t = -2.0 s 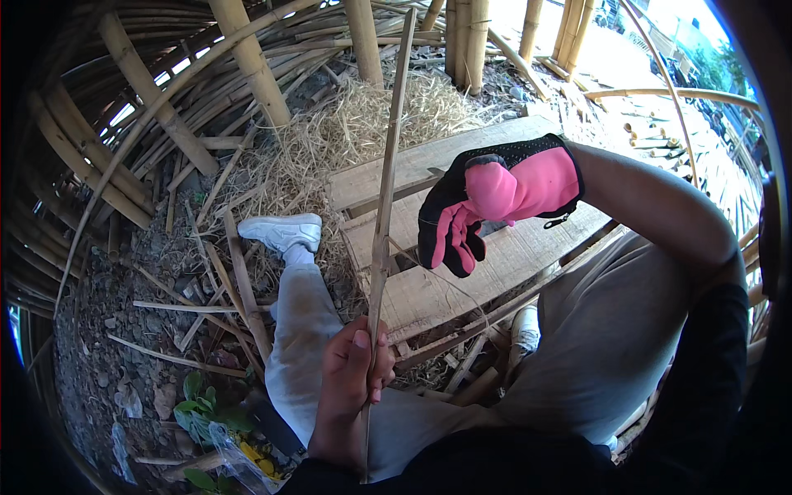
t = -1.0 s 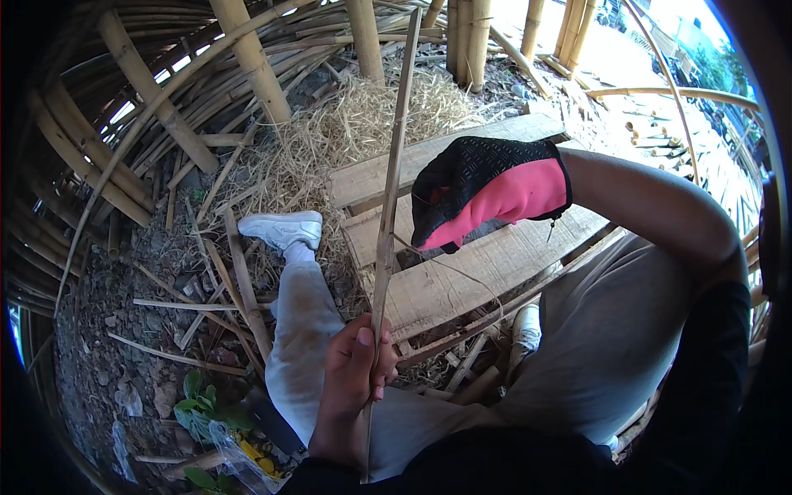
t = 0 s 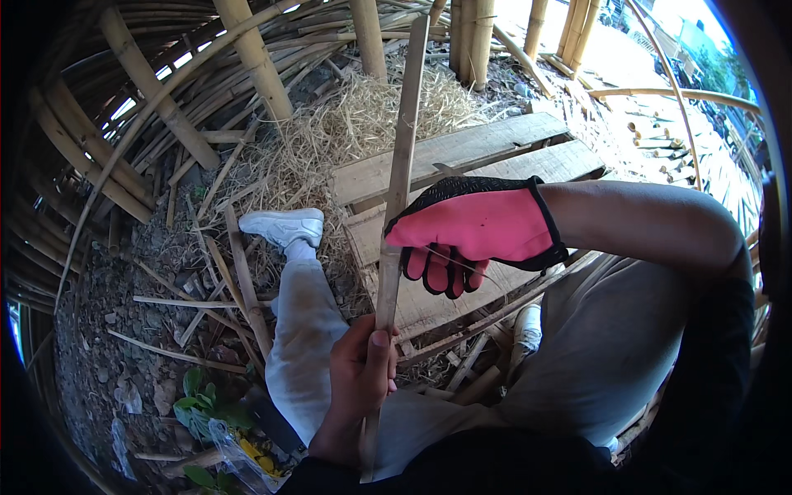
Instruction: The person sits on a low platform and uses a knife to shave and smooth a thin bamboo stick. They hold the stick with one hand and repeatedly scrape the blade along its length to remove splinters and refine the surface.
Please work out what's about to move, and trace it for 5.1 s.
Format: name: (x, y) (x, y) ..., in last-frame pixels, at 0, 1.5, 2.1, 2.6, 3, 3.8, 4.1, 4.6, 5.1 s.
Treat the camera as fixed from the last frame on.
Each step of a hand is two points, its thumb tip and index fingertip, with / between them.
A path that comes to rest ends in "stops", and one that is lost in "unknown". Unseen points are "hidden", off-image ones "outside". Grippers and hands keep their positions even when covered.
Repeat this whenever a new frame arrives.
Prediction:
thin flat bamboo stick: (391, 247) (390, 242) (376, 241) (388, 238) (377, 236) (398, 237) (393, 240) (395, 238) (407, 247)
knife with pink handle: (481, 192) (481, 192) (481, 192) (481, 192) (481, 192) (485, 197) (478, 96) (486, 16) (468, 25)
left hand: (378, 328)/(397, 332) (397, 353)/(394, 347) (383, 367)/(385, 338) (358, 356)/(402, 362) (354, 332)/(393, 345) (365, 345)/(386, 350) (367, 347)/(385, 349) (358, 355)/(395, 358) (367, 337)/(392, 355)
right hand: (387, 238)/(416, 279) (386, 247)/(424, 243) (365, 289)/(426, 243) (403, 293)/(432, 244) (451, 100)/(475, 108) (482, 209)/(490, 201) (477, 107)/(480, 113) (487, 15)/(486, 37) (494, 5)/(490, 24)

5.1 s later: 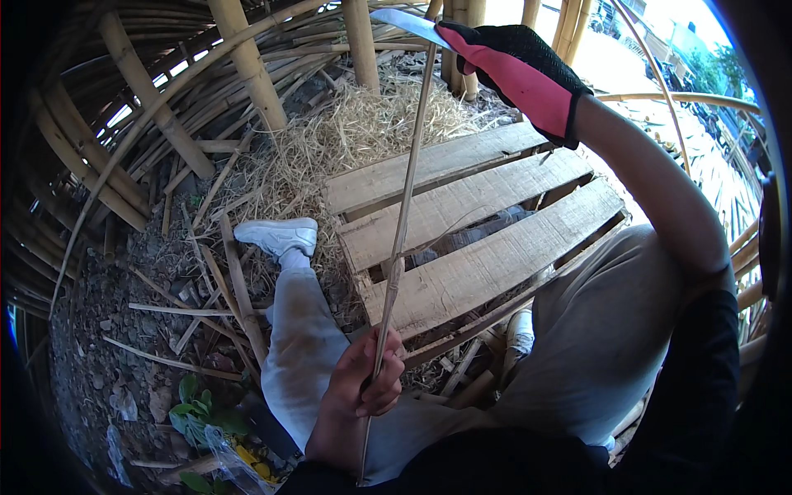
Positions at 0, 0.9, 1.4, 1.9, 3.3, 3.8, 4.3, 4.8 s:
thin flat bamboo stick: (398, 252) (355, 248) (360, 245) (358, 247) (346, 243) (360, 246) stops
knife with pink handle: (453, 41) (375, 174) (367, 156) (358, 223) (364, 139) (353, 222) (369, 222) (369, 220)
left hand: (361, 339)/(386, 357) (334, 325)/(358, 345) (334, 318)/(359, 340) (334, 319)/(357, 339) (326, 318)/(350, 339) (334, 323)/(362, 338) (339, 324)/(370, 338) (338, 322)/(370, 335)
right hand: (481, 19)/(477, 37) (396, 211)/(400, 207) (380, 206)/(387, 216) (379, 231)/(395, 232) (380, 186)/(380, 211) (374, 232)/(387, 255) (397, 244)/(394, 236) (391, 241)/(405, 276)

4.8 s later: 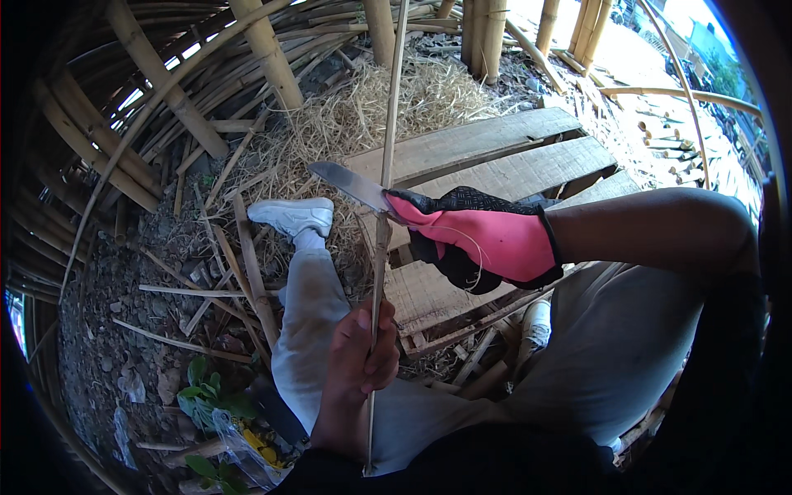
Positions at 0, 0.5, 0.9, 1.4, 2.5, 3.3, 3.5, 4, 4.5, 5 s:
knife with pink handle: (391, 203) (390, 202) (388, 207) (420, 202) (463, 190) (463, 196) (464, 198) (464, 204) stops
left hand: (353, 310)/(387, 324) (346, 307)/(380, 321) (352, 306)/(381, 321) (368, 304)/(396, 316) (359, 314)/(385, 321) (376, 314)/(395, 310) (373, 317)/(395, 313) (372, 322)/(393, 314) (378, 323)/(395, 312) (383, 323)/(394, 307)
right hand: (414, 226)/(426, 262) (398, 222)/(396, 198) (400, 214)/(433, 193) (406, 214)/(444, 203) (451, 179)/(486, 204) (403, 195)/(412, 235) (393, 199)/(413, 234) (408, 214)/(409, 241) (389, 220)/(397, 252) (391, 217)/(391, 254)

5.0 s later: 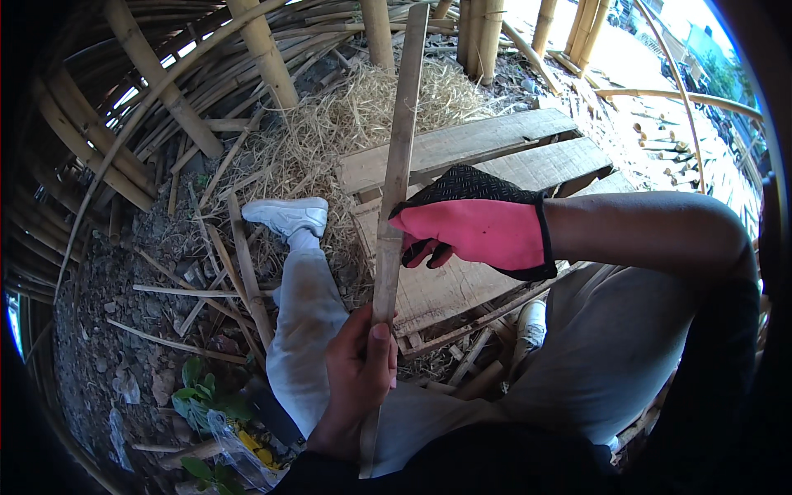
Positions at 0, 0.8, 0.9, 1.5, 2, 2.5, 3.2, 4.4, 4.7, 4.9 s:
thin flat bamboo stick: (390, 236) (396, 245) (406, 244) (430, 242) (430, 231) (384, 234) (372, 234) (368, 236) stops
knife with pink handle: (463, 203) (463, 203) (463, 203) (463, 203) (463, 203) (463, 203) (492, 63) (373, 209) (375, 140) (373, 149)
left hand: (380, 322)/(391, 307) (362, 330)/(396, 336) (367, 329)/(401, 336) (388, 327)/(419, 334) (377, 324)/(408, 330) (353, 320)/(383, 325) (340, 322)/(369, 336) stops
right hand: (389, 215)/(388, 253) (428, 251)/(429, 232) (438, 242)/(438, 226) (465, 250)/(471, 237) (466, 256)/(479, 231) (447, 206)/(466, 197) (459, 69)/(480, 99) (387, 212)/(402, 219) (377, 195)/(416, 230) (380, 195)/(407, 226)

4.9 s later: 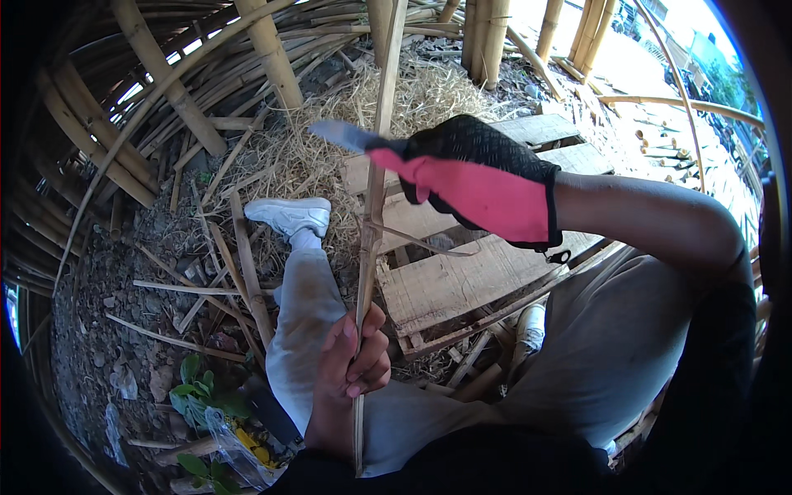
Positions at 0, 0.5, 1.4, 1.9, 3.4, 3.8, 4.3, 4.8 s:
knife with pink handle: (384, 148) (385, 203) (412, 213) (405, 116) (372, 205) (382, 210) (385, 204) (396, 202)
right hand: (388, 194)/(413, 226) (394, 217)/(399, 223) (423, 190)/(430, 210) (430, 184)/(431, 201) (412, 217)/(399, 214) (401, 241)/(413, 255) (391, 231)/(401, 207) (423, 194)/(414, 163)

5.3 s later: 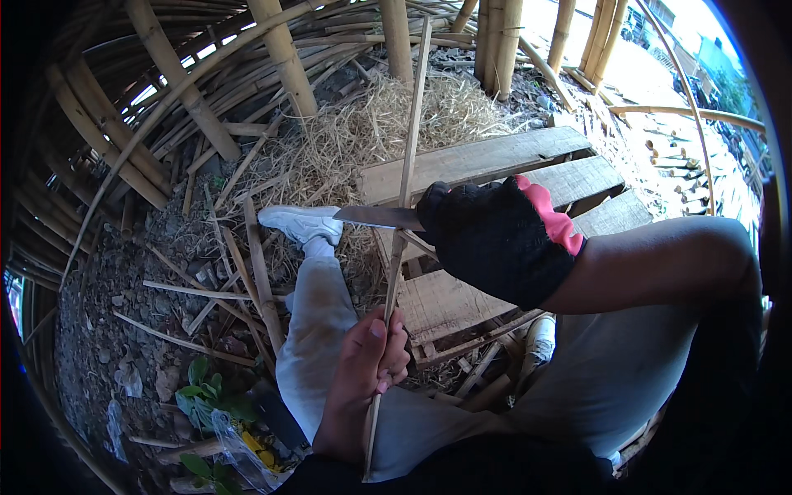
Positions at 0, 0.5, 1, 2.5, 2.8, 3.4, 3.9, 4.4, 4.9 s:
thin flat bamboo stick: (400, 241) (404, 242) (403, 247) (402, 250) (401, 250) (400, 251) (402, 251) (407, 250) (420, 252)
knife with pink handle: (421, 220) (427, 220) (420, 186) (411, 232) (411, 231) (411, 233) (412, 235) (417, 232) (439, 245)
left hand: (371, 320)/(398, 332) (386, 315)/(406, 327) (387, 324)/(406, 335) (372, 336)/(399, 346) (371, 337)/(398, 347) (371, 337)/(397, 347) (369, 334)/(398, 347) (373, 331)/(401, 344) (386, 333)/(411, 339)
right hand: (451, 231)/(457, 223) (449, 239)/(455, 230) (442, 217)/(430, 202) (452, 233)/(438, 230) (441, 233)/(439, 222) (437, 236)/(433, 221) (441, 239)/(427, 235) (446, 238)/(430, 232) (451, 248)/(460, 227)

